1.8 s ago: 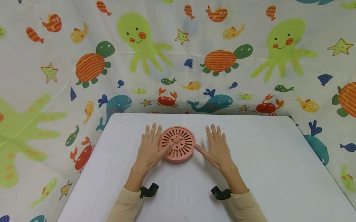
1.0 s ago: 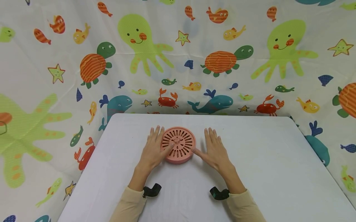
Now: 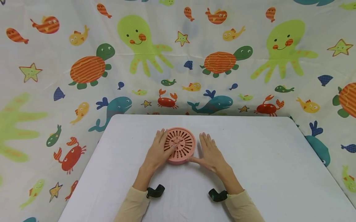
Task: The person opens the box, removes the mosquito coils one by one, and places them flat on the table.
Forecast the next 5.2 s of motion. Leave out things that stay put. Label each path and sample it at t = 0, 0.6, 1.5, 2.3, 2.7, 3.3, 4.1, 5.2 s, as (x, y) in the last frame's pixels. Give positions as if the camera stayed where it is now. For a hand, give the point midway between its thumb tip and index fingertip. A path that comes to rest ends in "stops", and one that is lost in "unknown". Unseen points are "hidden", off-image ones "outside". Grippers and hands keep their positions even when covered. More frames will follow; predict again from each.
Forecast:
pink slotted round lid: (178, 144) (178, 144) (178, 144) (178, 144) (179, 144) (179, 144) (179, 145) (168, 138)

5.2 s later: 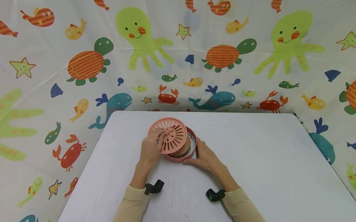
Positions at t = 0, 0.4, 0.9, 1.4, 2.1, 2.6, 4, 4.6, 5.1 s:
pink slotted round lid: (167, 135) (159, 133) (151, 132) (143, 132) (141, 136) (140, 137) stops
left hand: (161, 132) (153, 130) (143, 130) (135, 130) (133, 134) (133, 135) (133, 137) (131, 133) (136, 130)

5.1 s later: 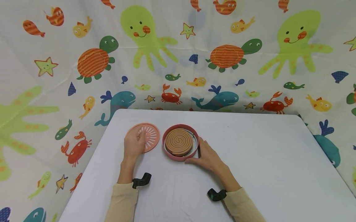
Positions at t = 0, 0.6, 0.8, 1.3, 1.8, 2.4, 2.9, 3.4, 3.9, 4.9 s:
left hand: (139, 128) (153, 133) (156, 134) (159, 137) stops

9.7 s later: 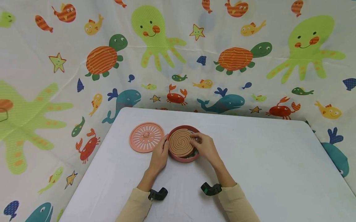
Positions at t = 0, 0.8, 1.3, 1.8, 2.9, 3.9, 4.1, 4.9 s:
brown spiral mosquito coil: (182, 141) (182, 141) (182, 141) (182, 141) (186, 139) (192, 131) (194, 129) (206, 126)
right hand: (187, 139) (186, 140) (186, 139) (187, 139) (193, 137) (199, 129) (201, 128) (213, 125)

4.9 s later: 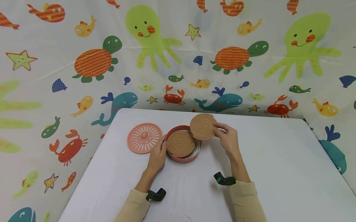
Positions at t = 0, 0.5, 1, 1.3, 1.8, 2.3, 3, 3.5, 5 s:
brown spiral mosquito coil: (204, 126) (208, 126) (211, 125) (212, 125) (212, 127) stops
right hand: (211, 126) (216, 126) (218, 126) (219, 127) (219, 129) (220, 129) (222, 129) (221, 129) (219, 131)

